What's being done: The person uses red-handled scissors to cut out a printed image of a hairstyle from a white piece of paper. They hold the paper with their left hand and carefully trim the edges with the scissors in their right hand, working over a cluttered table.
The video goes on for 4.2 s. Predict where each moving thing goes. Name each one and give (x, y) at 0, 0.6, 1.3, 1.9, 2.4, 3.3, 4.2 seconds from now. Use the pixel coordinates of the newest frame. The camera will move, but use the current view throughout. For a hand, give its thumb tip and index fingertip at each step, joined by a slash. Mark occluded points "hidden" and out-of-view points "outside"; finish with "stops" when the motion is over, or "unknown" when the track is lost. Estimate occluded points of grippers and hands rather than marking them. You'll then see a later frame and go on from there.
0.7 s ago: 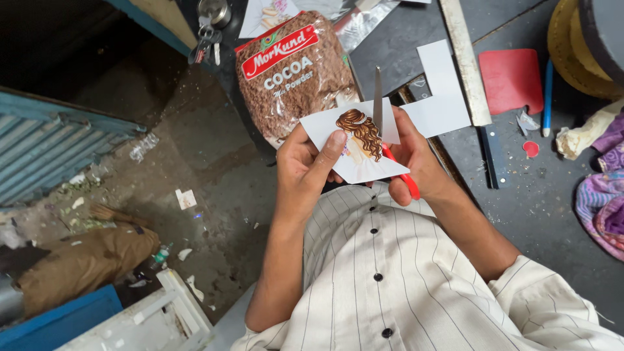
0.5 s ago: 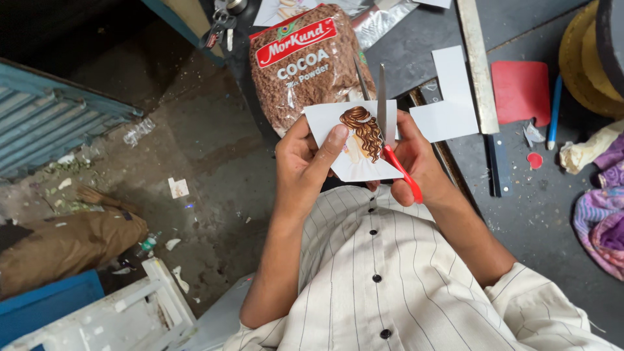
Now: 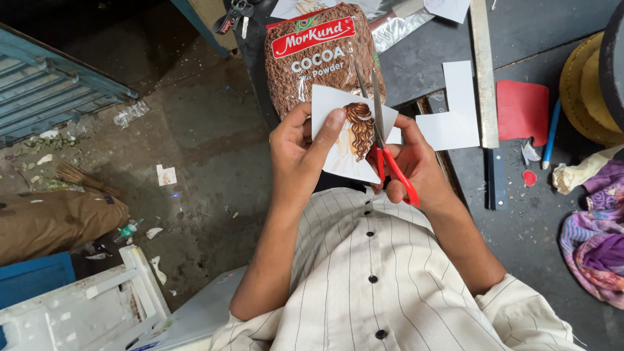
red-handled scissors: (380, 143) (390, 142) (393, 148) (398, 151) stops
white paper with printed hairstyle: (350, 132) (359, 123) (367, 129) (372, 131) (376, 134) (379, 141) (374, 148)
left hand: (337, 116)/(340, 110) (356, 109)/(358, 101) (367, 115)/(366, 100) (374, 117)/(370, 99) (375, 120)/(372, 100) (377, 130)/(375, 109) (375, 133)/(371, 115)
right hand: (393, 198)/(380, 117) (411, 191)/(384, 110) (414, 195)/(392, 114) (413, 196)/(394, 118) (416, 198)/(398, 122) (436, 198)/(392, 123) (435, 192)/(384, 129)

